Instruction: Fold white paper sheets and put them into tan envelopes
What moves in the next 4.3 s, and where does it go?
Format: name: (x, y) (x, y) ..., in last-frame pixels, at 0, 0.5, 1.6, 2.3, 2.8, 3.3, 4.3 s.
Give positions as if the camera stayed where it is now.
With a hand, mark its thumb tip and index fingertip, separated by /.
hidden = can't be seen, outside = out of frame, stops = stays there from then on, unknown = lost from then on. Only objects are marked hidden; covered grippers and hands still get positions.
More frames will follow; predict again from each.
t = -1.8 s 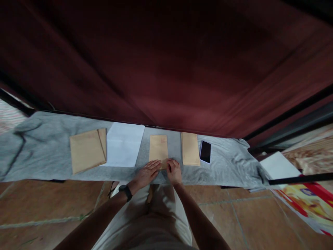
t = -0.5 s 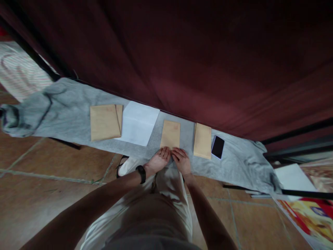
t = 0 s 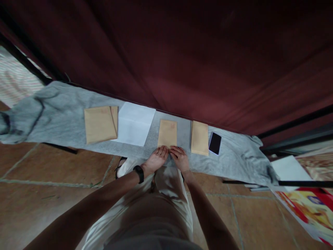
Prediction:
left hand: (162, 157)/(168, 152) (162, 155)/(167, 151) (162, 153)/(167, 147) (162, 152)/(165, 152) (162, 153)/(164, 152) (162, 153)/(164, 153) (154, 138)/(156, 139)
right hand: (171, 153)/(168, 151) (173, 149)/(169, 148) (166, 130)/(166, 124) (161, 135)/(159, 129) (160, 141)/(157, 136) (163, 147)/(158, 143) (169, 148)/(167, 149)

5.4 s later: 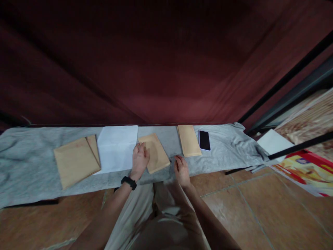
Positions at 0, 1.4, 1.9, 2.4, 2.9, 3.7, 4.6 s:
left hand: (148, 151)/(145, 144) (160, 172)/(161, 161) (157, 168)/(154, 155) (152, 161)/(149, 158) (154, 160)/(156, 159) (149, 174)/(148, 164) (147, 172)/(148, 161)
right hand: (176, 164)/(173, 158) (174, 163)/(170, 159) (164, 160)/(161, 159) (164, 163)/(159, 158) (165, 167)/(161, 159) (162, 171)/(158, 171) (158, 170)/(153, 167)

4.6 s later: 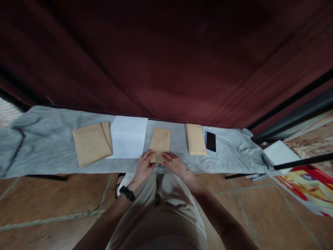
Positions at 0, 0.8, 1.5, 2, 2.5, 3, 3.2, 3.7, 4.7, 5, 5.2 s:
left hand: (154, 163)/(155, 153) (155, 161)/(156, 157) (154, 160)/(156, 157) (153, 162)/(156, 158) (152, 159)/(154, 159) (160, 156)/(163, 151) (168, 147)/(170, 139) (168, 145)/(172, 139) (155, 175)/(159, 160) (151, 175)/(155, 160) (151, 175)/(154, 159)
right hand: (164, 163)/(159, 159) (165, 163)/(161, 159) (165, 162)/(160, 159) (166, 163)/(164, 162) (161, 167)/(157, 161) (159, 171)/(159, 162) (160, 171)/(158, 162) (161, 171)/(158, 161) (162, 170)/(159, 162) (166, 170)/(164, 162) (165, 171)/(164, 161)

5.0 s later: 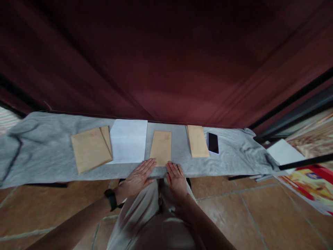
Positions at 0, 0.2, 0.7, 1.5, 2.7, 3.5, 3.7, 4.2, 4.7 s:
left hand: (153, 180)/(156, 164) (153, 180)/(156, 164) (154, 180)/(157, 166) (156, 178)/(157, 165) (169, 176)/(170, 162) (167, 177)/(166, 163) (164, 177)/(162, 163) (161, 168)/(163, 163) (160, 166)/(161, 159)
right hand: (168, 175)/(166, 165) (167, 175)/(166, 164) (160, 177)/(159, 167) (169, 161)/(169, 159) (169, 171)/(167, 161) (171, 171)/(170, 161) stops

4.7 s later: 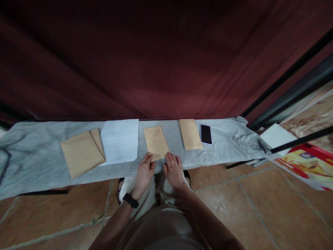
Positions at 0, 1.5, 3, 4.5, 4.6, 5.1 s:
left hand: (153, 162)/(154, 156) (155, 154)/(150, 146) (164, 137)/(166, 130) (166, 163)/(170, 153) (166, 164)/(170, 154) (164, 173)/(168, 160)
right hand: (165, 165)/(166, 155) (159, 161)/(155, 164) (166, 164)/(162, 156) (169, 163)/(166, 155) stops

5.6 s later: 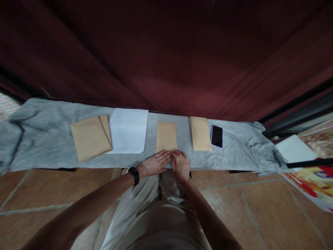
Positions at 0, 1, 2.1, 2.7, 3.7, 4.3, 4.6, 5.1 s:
left hand: (168, 170)/(173, 158) (167, 156)/(172, 152) (159, 143)/(156, 137) (164, 146)/(163, 139) (155, 153)/(163, 149) (170, 147)/(173, 139) (171, 159)/(174, 148) (174, 165)/(176, 152)
right hand: (175, 160)/(171, 153) (177, 149)/(176, 146) (175, 147)/(173, 141) (174, 149)/(170, 142) (171, 155)/(167, 150) (174, 150)/(171, 146) (176, 149)/(172, 145) (168, 133)/(168, 126)

